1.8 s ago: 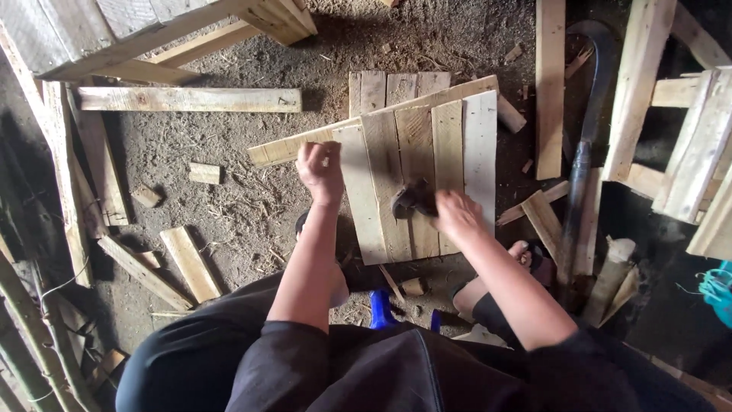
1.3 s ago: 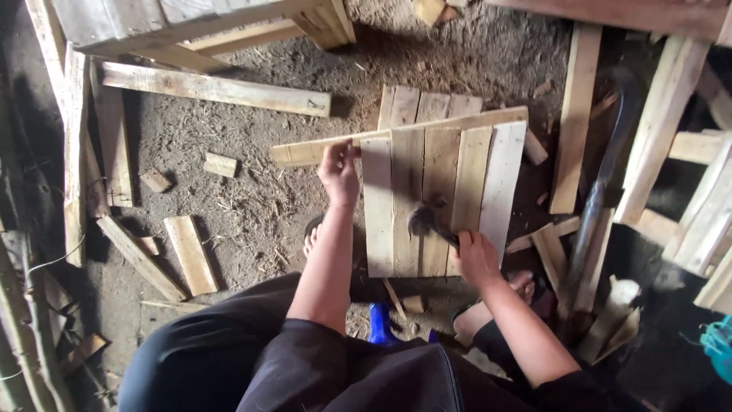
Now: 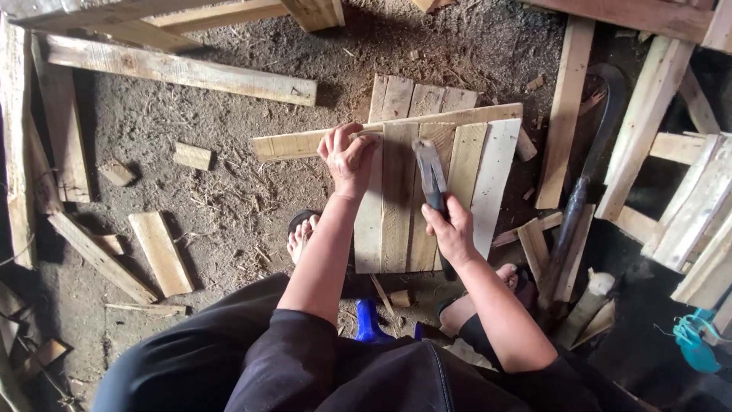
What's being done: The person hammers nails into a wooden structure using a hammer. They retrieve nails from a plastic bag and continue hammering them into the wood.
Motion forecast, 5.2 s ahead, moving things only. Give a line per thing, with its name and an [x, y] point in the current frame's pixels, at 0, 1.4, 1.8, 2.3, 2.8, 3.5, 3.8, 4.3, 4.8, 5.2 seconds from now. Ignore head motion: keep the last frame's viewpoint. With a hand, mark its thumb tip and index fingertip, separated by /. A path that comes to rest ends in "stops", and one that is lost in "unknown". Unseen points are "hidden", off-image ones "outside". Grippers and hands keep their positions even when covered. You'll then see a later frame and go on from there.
claw hammer with dark handle: [435, 195] [411, 182] [414, 182] [398, 180] [410, 180] [414, 190] [412, 181] [397, 180] [411, 177] [408, 186]
left hand: [380, 142]/[373, 142] [374, 146]/[369, 145] [373, 144]/[368, 145] [371, 146]/[366, 144] [371, 146]/[365, 137] [367, 151]/[358, 145] [378, 147]/[369, 145] [372, 147]/[361, 150] [374, 151]/[363, 143] [373, 163]/[357, 162]
right hand: [422, 205]/[426, 211] [405, 190]/[410, 202] [408, 189]/[412, 204] [391, 186]/[399, 199] [403, 187]/[408, 200] [406, 191]/[410, 203] [405, 188]/[411, 203] [392, 185]/[402, 199] [406, 184]/[410, 197] [405, 193]/[409, 205]

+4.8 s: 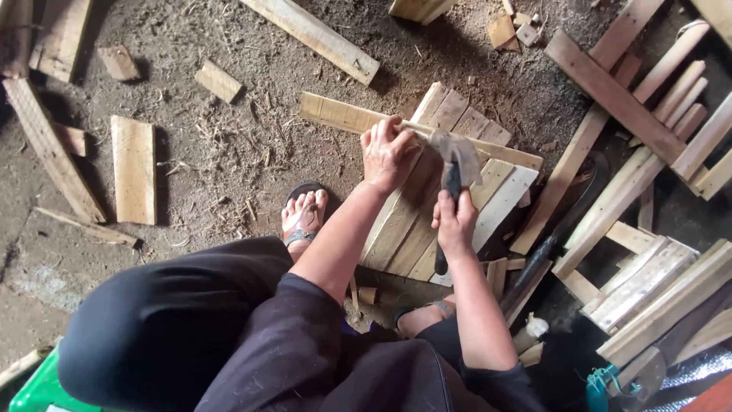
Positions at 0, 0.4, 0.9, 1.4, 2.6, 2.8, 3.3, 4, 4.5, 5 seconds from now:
claw hammer with dark handle: [451, 185] [443, 193] [441, 193] [438, 196] [441, 190] [445, 184] [450, 190] [460, 175] [461, 175] [457, 180]
left hand: [417, 149]/[412, 138] [406, 160]/[391, 153] [408, 156]/[394, 156] [404, 160]/[394, 159] [405, 163]/[395, 160] [405, 167]/[397, 164] [403, 163]/[392, 161] [404, 162]/[393, 161] [408, 163]/[394, 160] [410, 165]/[394, 159]
right hand: [445, 190]/[442, 203] [439, 198]/[436, 210] [435, 195]/[433, 207] [434, 196]/[429, 213] [434, 198]/[432, 213] [438, 188]/[435, 202] [442, 198]/[436, 212] [462, 158]/[450, 181] [460, 160]/[452, 181] [458, 170]/[449, 188]

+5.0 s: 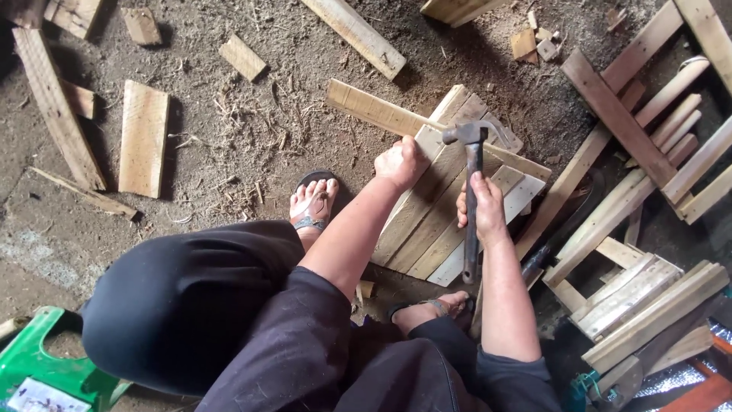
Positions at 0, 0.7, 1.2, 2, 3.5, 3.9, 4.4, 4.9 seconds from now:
claw hammer with dark handle: [474, 180] [474, 177] [454, 194] [452, 183] [448, 187] [454, 182] [458, 196] [517, 228]
right hand: [476, 170]/[465, 187] [478, 167]/[466, 185] [446, 193]/[445, 208] [451, 188]/[447, 201] [441, 188]/[449, 200] [448, 183]/[453, 196] [450, 197]/[449, 211] [496, 222]/[488, 232]

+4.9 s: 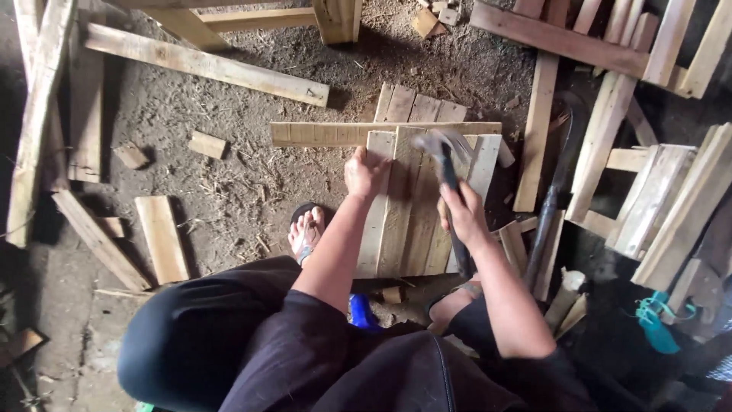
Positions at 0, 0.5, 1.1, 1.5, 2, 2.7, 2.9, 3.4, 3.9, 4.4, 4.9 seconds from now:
claw hammer with dark handle: [451, 183] [377, 187] [489, 238] [486, 219] [488, 224] [489, 235] [494, 241] stops
panel of five wooden planks: [421, 204] [423, 209] [426, 213] [435, 208] [424, 194] [443, 205] [448, 205] [458, 217] stops
left hand: [390, 162]/[372, 160] [365, 167]/[366, 165] [371, 158]/[367, 171] [379, 149]/[378, 164] [358, 148]/[334, 148] [410, 131]/[409, 126] [414, 135]/[412, 127] [422, 144]/[422, 125] [352, 88]/[361, 60] [385, 180]/[380, 149] [387, 182]/[382, 150]
right hand: [442, 186]/[442, 197] [370, 195]/[376, 188] [475, 242]/[485, 239] [469, 221]/[478, 214] [477, 228]/[484, 231] [495, 233]/[497, 241] [527, 241]/[519, 248] [637, 325]/[619, 301] outside [518, 393]/[511, 378] [479, 371]/[476, 369]

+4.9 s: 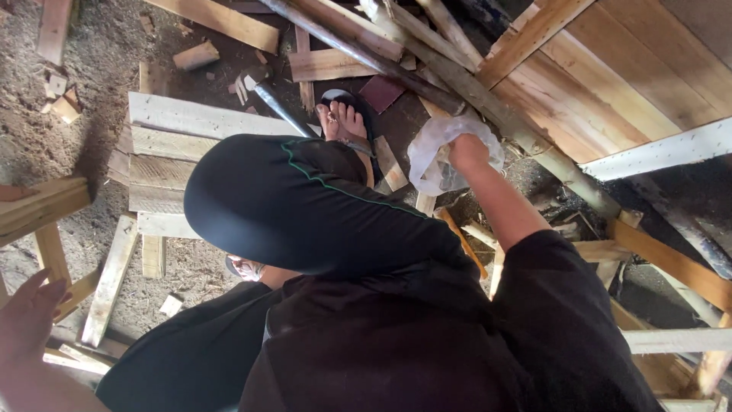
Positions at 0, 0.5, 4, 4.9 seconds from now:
left hand: [63, 282]/[46, 271] [55, 277]/[40, 265] outside [162, 249]/[157, 239]
right hand: [452, 154]/[451, 155] [444, 156]/[446, 159] [462, 102]/[461, 95] [176, 236]/[167, 240]

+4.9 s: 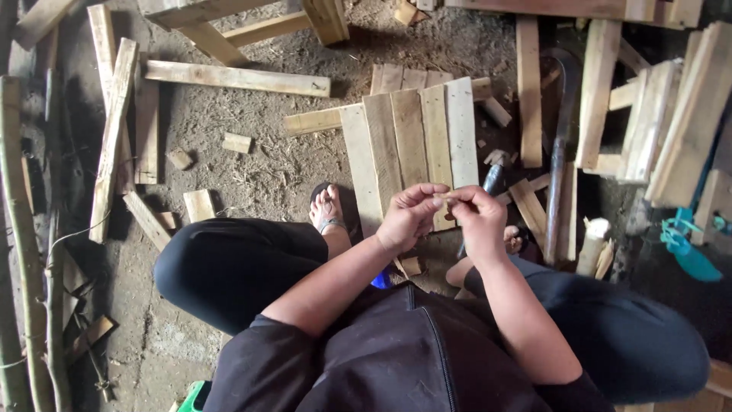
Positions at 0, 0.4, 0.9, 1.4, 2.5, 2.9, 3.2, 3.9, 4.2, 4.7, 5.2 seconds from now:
claw hammer with dark handle: [489, 185] [489, 185] [489, 185] [485, 203] [481, 137] [457, 135] [443, 132] [439, 132] [440, 137] [446, 134] [443, 129]
small metal nails: [444, 200] [433, 175] [403, 136] [416, 102] [417, 101] [416, 102] [414, 102] [411, 104] [412, 102] hidden hidden
left hand: [443, 198]/[444, 188] [430, 173]/[427, 172] [414, 137]/[412, 133] [415, 104]/[416, 101] [416, 103]/[415, 101] [413, 104]/[412, 102] [412, 106]/[413, 102] [410, 113]/[411, 105] [410, 108]/[411, 104] [410, 120]/[406, 90] [410, 119]/[407, 91]
right hand: [448, 200]/[446, 197] [436, 169]/[441, 168] [467, 181]/[480, 176] [473, 212]/[484, 215] [467, 155]/[477, 158] [447, 150]/[455, 159] [435, 147]/[445, 154] [433, 148]/[446, 150] [435, 152]/[447, 151] [440, 150]/[449, 154] [437, 147]/[447, 148]

